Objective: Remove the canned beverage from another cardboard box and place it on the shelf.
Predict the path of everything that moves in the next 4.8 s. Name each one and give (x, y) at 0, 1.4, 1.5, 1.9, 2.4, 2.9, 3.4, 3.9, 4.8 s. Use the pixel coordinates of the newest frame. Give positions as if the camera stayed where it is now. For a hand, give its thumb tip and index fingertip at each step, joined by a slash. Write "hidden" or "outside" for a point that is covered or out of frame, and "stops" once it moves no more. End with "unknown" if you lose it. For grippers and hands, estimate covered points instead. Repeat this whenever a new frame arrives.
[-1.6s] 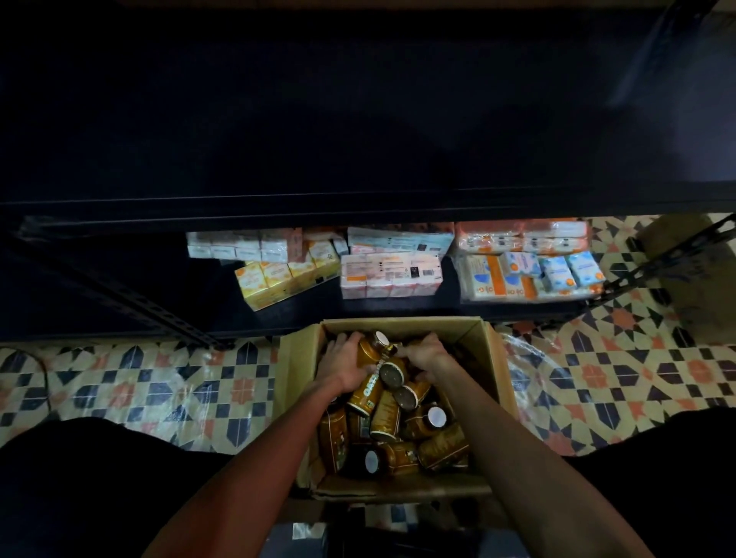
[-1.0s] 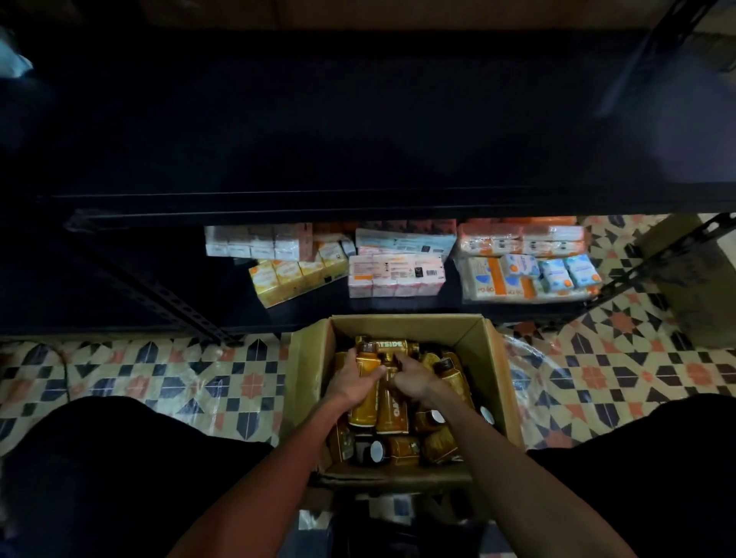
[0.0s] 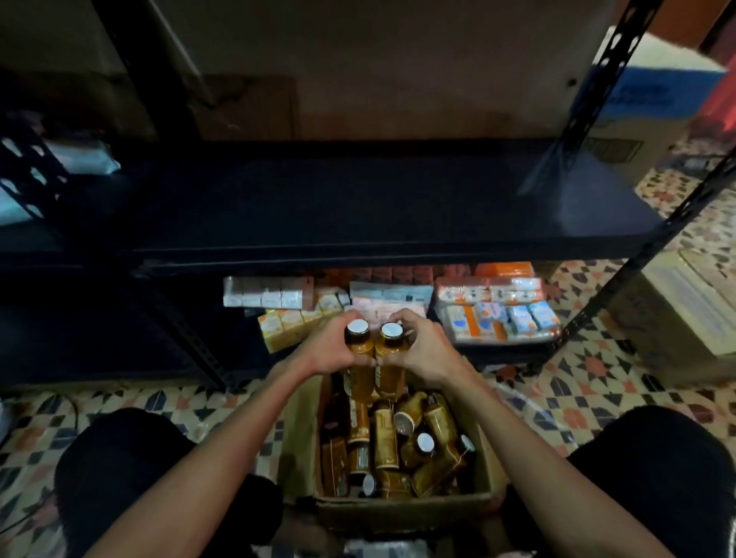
amber Oatside bottle: (360, 362) (343, 187) (340, 186) (334, 186) (336, 189) (338, 187) (339, 187) (338, 187) (249, 154)
amber Oatside bottle: (390, 362) (378, 187) (379, 187) (378, 187) (377, 187) (373, 186) (374, 184) (374, 184) (282, 154)
left hand: (377, 365)/(371, 328) (336, 144)/(356, 125) (349, 140)/(344, 117) (345, 140)/(343, 101) (339, 151)/(342, 121) (337, 155)/(345, 127) (339, 156)/(346, 125) (341, 156)/(348, 108) (254, 154)/(230, 138)
right hand: (378, 363)/(386, 328) (402, 144)/(369, 127) (401, 146)/(370, 128) (400, 150)/(368, 129) (396, 148)/(366, 127) (386, 146)/(359, 123) (365, 148)/(365, 115) (361, 156)/(374, 112) (269, 174)/(283, 151)

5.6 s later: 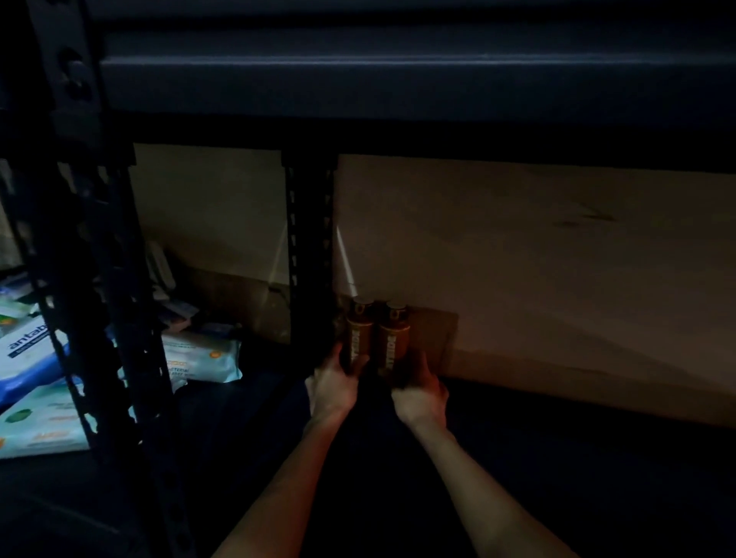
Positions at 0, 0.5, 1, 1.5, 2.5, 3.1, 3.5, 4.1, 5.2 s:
left hand: (361, 351)/(347, 340) (365, 369)/(323, 338) (496, 470)/(456, 409) outside outside outside outside outside (718, 553)/(631, 488)
right hand: (391, 385)/(405, 354) (406, 384)/(429, 358) (552, 491)/(558, 437) outside outside outside outside outside outside

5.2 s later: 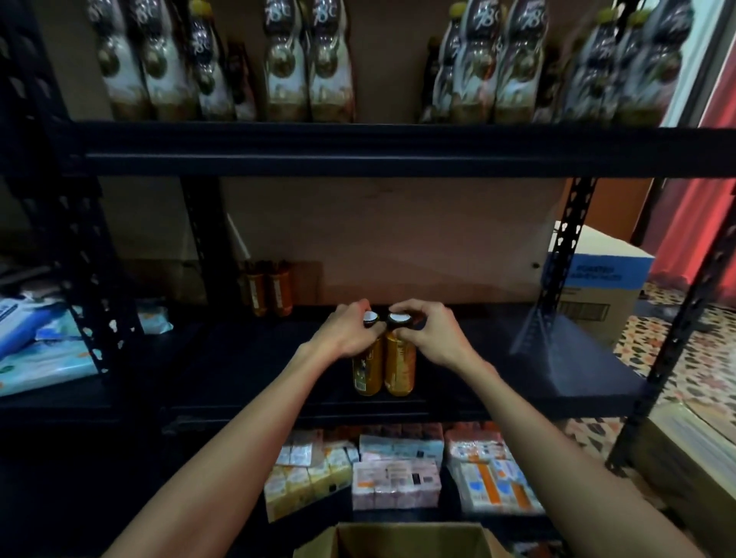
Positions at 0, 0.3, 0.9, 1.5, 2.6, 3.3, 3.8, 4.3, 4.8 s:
amber Oatside bottle: (368, 359) (366, 353) (366, 354) (365, 353) (366, 353) (347, 318) (340, 290) stops
amber Oatside bottle: (400, 359) (398, 353) (398, 354) (398, 353) (397, 351) (374, 318) (364, 290) stops
left hand: (385, 322)/(370, 314) (382, 325)/(370, 300) (371, 327)/(377, 304) (377, 328)/(372, 300) (381, 330)/(374, 293) (360, 331)/(339, 318) (347, 303)/(333, 294) (349, 302)/(322, 288) (351, 340)/(335, 325)
right hand: (396, 335)/(390, 311) (394, 330)/(388, 307) (404, 323)/(386, 311) (407, 322)/(387, 310) (385, 336)/(394, 299) (363, 339)/(380, 318) (361, 312)/(365, 294) (355, 311)/(375, 289) (364, 345)/(377, 315)

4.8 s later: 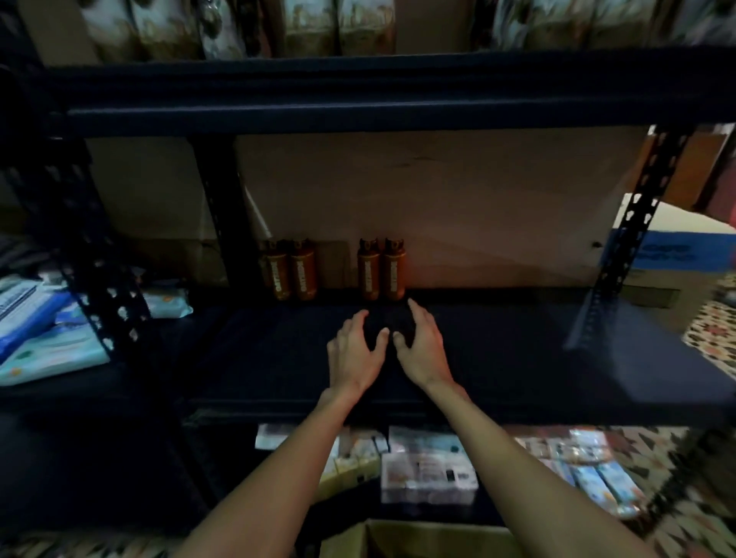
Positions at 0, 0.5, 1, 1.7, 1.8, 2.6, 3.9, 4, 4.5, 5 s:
amber Oatside bottle: hidden outside outside outside outside outside (403, 489) (404, 450) (383, 354) (384, 344)
amber Oatside bottle: hidden outside outside outside outside outside (457, 498) (460, 458) (422, 353) (422, 343)
left hand: (383, 328)/(364, 309) (405, 437)/(407, 432) outside outside outside outside (413, 412)/(410, 398) (417, 374)/(412, 356) (401, 311)/(396, 297) (391, 314)/(392, 281)
right hand: (397, 333)/(412, 299) (421, 431)/(417, 418) outside outside outside outside (445, 428)/(427, 396) (441, 392)/(428, 362) (408, 320)/(403, 290) (422, 305)/(406, 290)

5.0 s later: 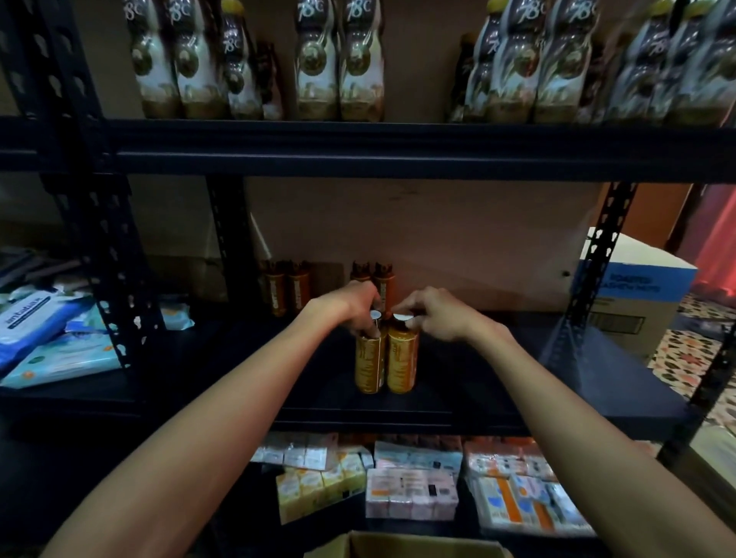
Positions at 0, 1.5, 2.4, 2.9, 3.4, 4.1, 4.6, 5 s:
amber Oatside bottle: (369, 357) (370, 355) (371, 353) (417, 350) (465, 336) (443, 296) stops
amber Oatside bottle: (403, 357) (403, 354) (404, 353) (448, 353) (494, 342) (469, 298) stops
left hand: (377, 332)/(380, 302) (392, 319)/(383, 308) (383, 352)/(366, 317) (432, 358)/(416, 333) (482, 342)/(462, 324) (454, 296)/(426, 292) (446, 300)/(417, 290) (448, 316)/(430, 303)
right hand: (405, 324)/(392, 311) (397, 337)/(394, 315) (398, 344)/(421, 301) (439, 366)/(452, 342) (486, 354)/(502, 336) (468, 311)/(470, 304) (461, 309)/(472, 296) (466, 316)/(474, 307)

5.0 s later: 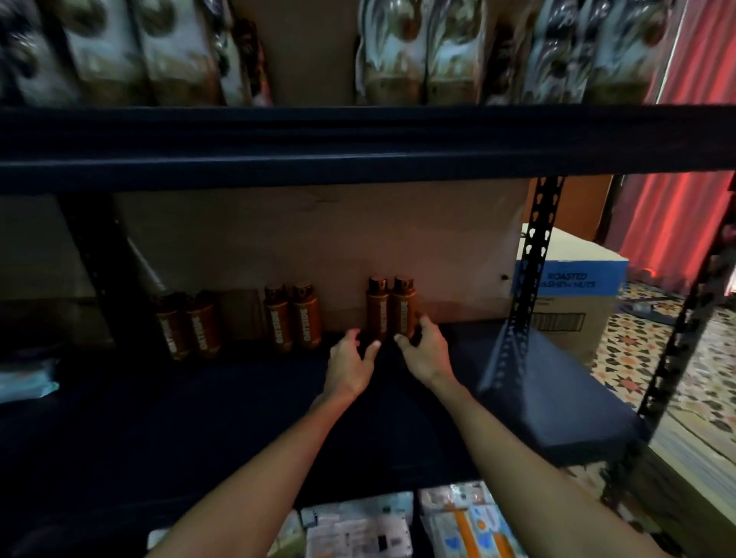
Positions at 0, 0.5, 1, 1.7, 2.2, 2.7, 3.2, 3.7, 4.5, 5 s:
amber Oatside bottle: hidden hidden outside outside outside outside outside outside (306, 443) (309, 417)
amber Oatside bottle: hidden hidden outside outside outside outside outside outside (348, 454) (346, 426)
left hand: (377, 342)/(357, 328) (351, 426)/(340, 393) outside outside outside outside outside outside (325, 382)/(338, 353) (307, 375)/(340, 348)
right hand: (397, 340)/(407, 327) (365, 422)/(374, 381) outside outside outside outside outside outside (350, 386)/(348, 352) (346, 375)/(346, 352)

